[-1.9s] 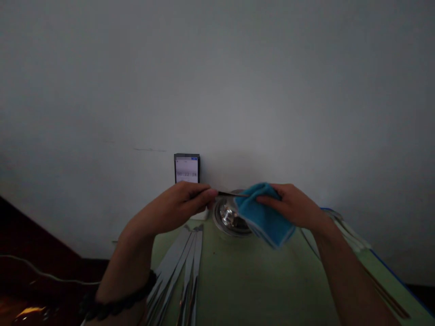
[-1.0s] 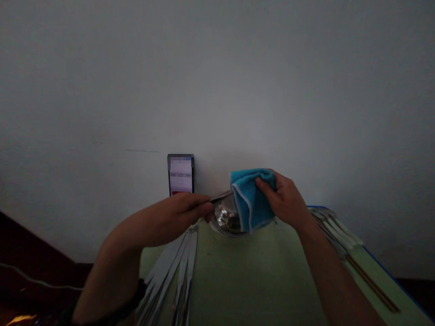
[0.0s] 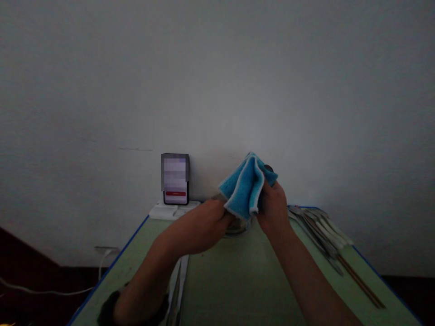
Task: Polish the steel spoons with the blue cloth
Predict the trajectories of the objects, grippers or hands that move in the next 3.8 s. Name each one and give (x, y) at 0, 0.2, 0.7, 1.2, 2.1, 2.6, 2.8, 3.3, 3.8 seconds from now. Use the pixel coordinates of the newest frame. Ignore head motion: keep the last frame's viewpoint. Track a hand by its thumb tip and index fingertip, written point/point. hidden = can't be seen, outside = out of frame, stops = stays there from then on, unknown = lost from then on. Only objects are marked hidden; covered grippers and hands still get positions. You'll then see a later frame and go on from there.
blue cloth: (246, 186) (252, 201) (270, 243) (280, 252) (255, 252) (277, 233) (268, 229) (258, 188) (277, 251)
steel spoon: (245, 192) (225, 196) (236, 213) (236, 219) (234, 216) (237, 212) (239, 211) (250, 232) (262, 253)
left hand: (237, 214)/(236, 224) (223, 202)/(213, 224) (233, 193)/(210, 224) (219, 215)/(215, 222) (238, 219)/(228, 233) (214, 209)/(206, 223) (231, 212)/(230, 224) (244, 196)/(244, 215) (268, 258)/(270, 268)
right hand: (262, 171)/(254, 172) (255, 182)/(251, 184) (255, 223)/(251, 225) (258, 232)/(250, 233) (238, 235)/(234, 233) (264, 213)/(264, 216) (255, 210)/(260, 212) (272, 167)/(264, 177) (284, 231)/(276, 230)

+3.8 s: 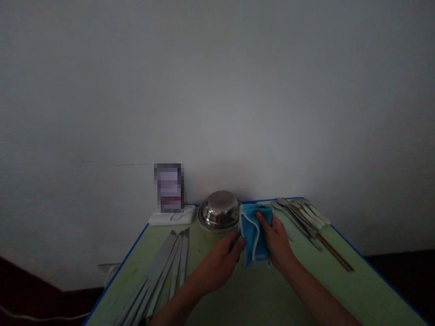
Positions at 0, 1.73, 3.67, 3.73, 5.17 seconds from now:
blue cloth: (254, 234) (251, 247) (252, 243) (253, 245) (257, 249)
steel spoon: (240, 235) hidden hidden hidden (243, 255)
right hand: (258, 216)/(255, 217) (251, 224)/(250, 226) (253, 226)/(252, 228) (252, 228)/(251, 227) (252, 234)/(250, 227)

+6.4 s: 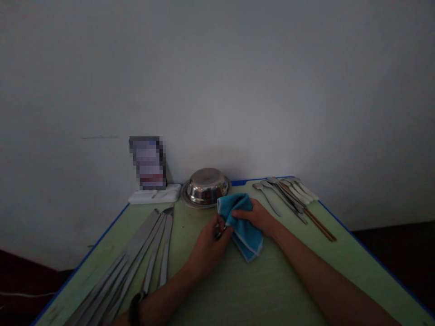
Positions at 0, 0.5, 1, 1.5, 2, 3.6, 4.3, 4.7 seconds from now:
blue cloth: (241, 225) (241, 221) (241, 222) (242, 221) (241, 223) (241, 212) (242, 208) (242, 206)
steel spoon: (223, 230) (226, 227) (223, 229) (226, 228) (224, 227) (233, 215) (231, 227) (233, 225)
left hand: (233, 227)/(225, 232) (230, 229)/(225, 232) (233, 226)/(233, 224) (233, 229)/(233, 225) (231, 227)/(230, 226) (229, 221)/(227, 239) (234, 227)/(231, 246) (234, 228)/(231, 247)
right hand: (234, 213)/(233, 208) (238, 203)/(238, 206) (236, 206)/(234, 205) (240, 198)/(240, 210) (236, 203)/(235, 209) (242, 199)/(241, 198) unknown

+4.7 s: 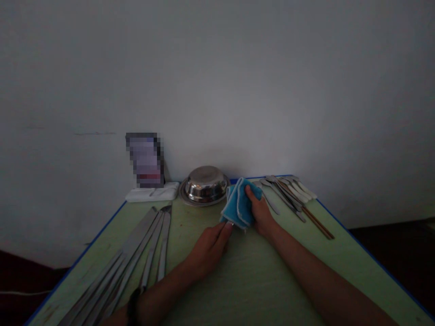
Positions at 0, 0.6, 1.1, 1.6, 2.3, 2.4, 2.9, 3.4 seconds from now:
blue cloth: (240, 204) (243, 203) (241, 202) (241, 207) (241, 215) (241, 216) (242, 208) (241, 207)
steel spoon: (230, 223) (231, 220) (227, 214) (228, 217) (233, 203) (233, 204) (234, 215) (232, 216)
left hand: (232, 225)/(229, 245) (228, 223)/(228, 240) (224, 218)/(224, 236) (226, 219)/(224, 236) (223, 215)/(223, 233) (224, 215)/(223, 233) (233, 227)/(231, 241) (229, 222)/(228, 240)
right hand: (247, 188)/(240, 188) (247, 192)/(245, 191) (243, 196)/(242, 191) (244, 195)/(241, 193) (243, 207)/(242, 201) (243, 208)/(241, 201) (243, 190)/(242, 191) (250, 187)/(240, 194)

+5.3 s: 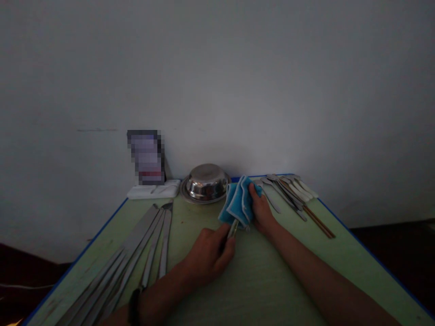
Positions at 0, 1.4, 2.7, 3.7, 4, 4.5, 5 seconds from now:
steel spoon: (235, 225) (226, 206) (231, 206) (226, 206) (230, 201) (231, 219) (230, 219)
left hand: (235, 238)/(233, 246) (219, 210)/(221, 210) (227, 218)/(224, 213) (221, 209)/(217, 218) (228, 216)/(232, 223) (231, 222)/(234, 229) (232, 224)/(236, 231)
right hand: (250, 187)/(241, 189) (243, 194)/(244, 189) (245, 190)/(243, 188) (250, 185)/(243, 187) (241, 197)/(238, 193) (251, 183)/(244, 186) (247, 188)/(243, 188)

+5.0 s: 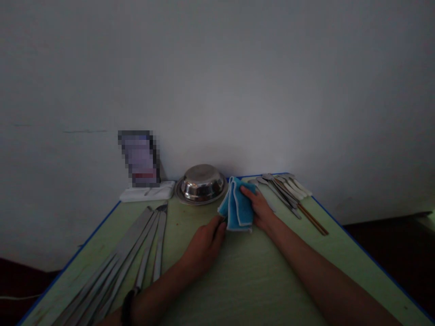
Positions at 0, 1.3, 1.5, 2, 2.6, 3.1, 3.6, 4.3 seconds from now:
left hand: (227, 225)/(231, 232) (226, 219)/(225, 232) (226, 219)/(225, 232) (228, 223)/(228, 235) (228, 227)/(223, 245) (224, 222)/(220, 242) (227, 222)/(222, 239) (225, 224)/(228, 229)
right hand: (241, 188)/(238, 188) (237, 192)/(235, 192) (238, 190)/(235, 191) (255, 180)/(237, 187) (236, 192)/(233, 194) (240, 188)/(234, 189) (240, 188)/(235, 188) (237, 191)/(234, 191)

